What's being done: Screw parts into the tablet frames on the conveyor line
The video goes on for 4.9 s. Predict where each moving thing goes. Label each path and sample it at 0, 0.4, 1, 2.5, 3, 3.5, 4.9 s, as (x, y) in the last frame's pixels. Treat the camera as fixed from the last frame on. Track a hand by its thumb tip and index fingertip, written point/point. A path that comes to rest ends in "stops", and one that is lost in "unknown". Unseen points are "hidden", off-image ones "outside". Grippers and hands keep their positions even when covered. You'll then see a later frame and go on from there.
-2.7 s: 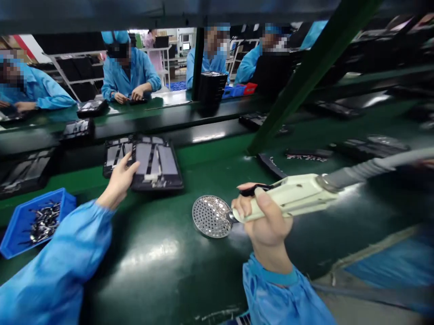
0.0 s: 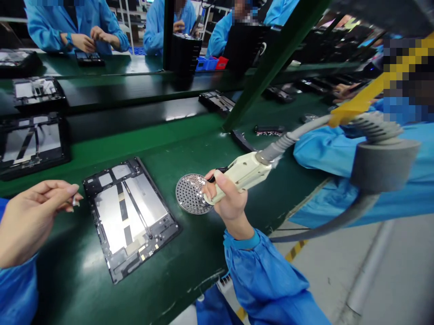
white electric screwdriver: (239, 176) (255, 181) (120, 146) (60, 149) (60, 152) (58, 150) (79, 133)
small black flex cable part: (76, 196) (77, 185) (95, 183) (97, 183) (98, 183) (101, 182) hidden
left hand: (79, 187)/(72, 189) (76, 186)/(76, 179) (94, 181)/(97, 182) (97, 185)/(97, 188) (97, 183)/(96, 187) (100, 183)/(101, 186) (94, 183)/(98, 183)
right hand: (212, 170)/(211, 184) (229, 171)/(214, 177) (77, 150)/(98, 162) (21, 152)/(50, 166) (52, 150)/(45, 148) (71, 135)/(45, 163) (100, 116)/(56, 142)

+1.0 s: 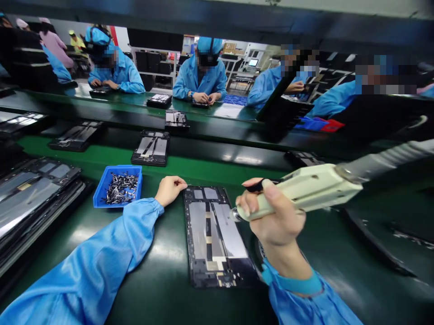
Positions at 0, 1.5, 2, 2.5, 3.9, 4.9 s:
white electric screwdriver: (302, 191) (200, 160) (203, 163) (200, 161) (225, 158) (235, 159)
right hand: (267, 180)/(248, 187) (183, 155)/(184, 166) (209, 163)/(188, 155) (220, 157)/(184, 163) (252, 154)/(203, 156) (266, 156)/(212, 157)

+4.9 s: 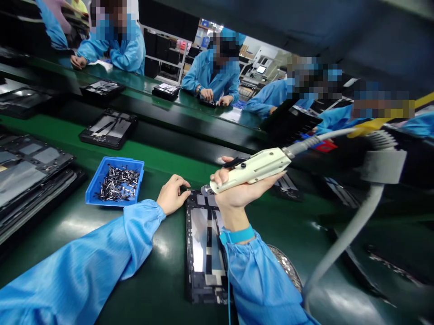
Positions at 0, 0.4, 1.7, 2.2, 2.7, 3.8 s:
white electric screwdriver: (252, 170) (260, 170) (367, 211) outside (395, 290) (348, 222)
left hand: (187, 192)/(189, 188) (201, 197)/(200, 200) unknown
right hand: (288, 173)/(226, 163) (297, 173)/(233, 163) outside/(298, 194) outside/(382, 279) outside/(350, 263) (394, 234)/(292, 199)

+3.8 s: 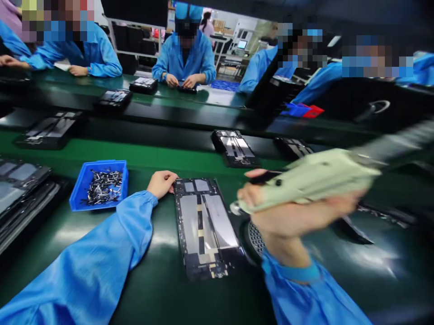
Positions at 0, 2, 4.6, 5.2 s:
white electric screwdriver: (312, 182) (352, 232) (395, 255) (276, 249)
black tablet frame: (205, 226) (177, 154) (143, 136) (143, 136)
small black flex cable part: hidden hidden (115, 175) (165, 189)
left hand: (178, 177)/(179, 180) (174, 175)/(179, 163) (114, 173)/(111, 173) (161, 185)/(161, 189)
right hand: (350, 185)/(264, 172) (421, 233)/(329, 211) (358, 237)/(321, 230) (251, 245)/(232, 240)

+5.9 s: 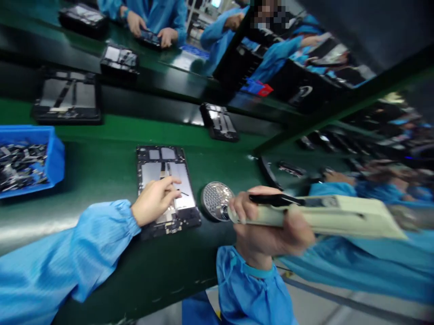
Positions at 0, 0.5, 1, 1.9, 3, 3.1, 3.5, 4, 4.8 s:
white electric screwdriver: (315, 217) (288, 203) (279, 198) (196, 118) (151, 113) (150, 113) (221, 120) (280, 181) (280, 187)
black tablet frame: (167, 188) (167, 188) (167, 188) (167, 188) (167, 188) (167, 188) (168, 189) (141, 132) (90, 96)
small black flex cable part: (183, 192) (180, 186) (182, 185) (142, 150) (143, 151) (142, 151) hidden hidden hidden
left hand: (180, 192)/(182, 189) (177, 184)/(174, 185) (178, 184)/(174, 186) (140, 147)/(141, 150) (140, 150)/(142, 154) (140, 151)/(142, 153) (150, 160)/(148, 156) (148, 157)/(152, 144) unknown
right hand: (294, 212)/(257, 197) (268, 194)/(248, 190) (259, 189)/(241, 191) (170, 111)/(161, 125) (130, 106)/(134, 121) (130, 106)/(134, 121) (202, 109)/(178, 120) (259, 176)/(241, 174) (266, 177)/(250, 178)

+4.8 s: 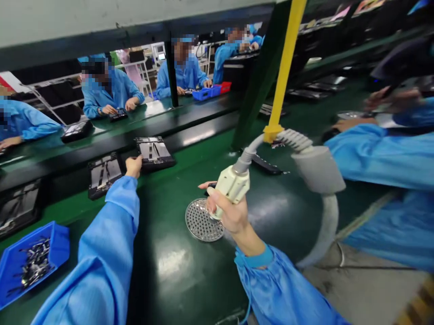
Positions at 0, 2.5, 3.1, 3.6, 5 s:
white electric screwdriver: (229, 190) (195, 225) (141, 275) (174, 267) (232, 200)
small black flex cable part: hidden (81, 243) (141, 233) (171, 228) (161, 223)
right hand: (206, 189)/(205, 192) (187, 226)/(176, 222) (135, 281)/(137, 278) (173, 261)/(162, 239) (212, 200)/(211, 204)

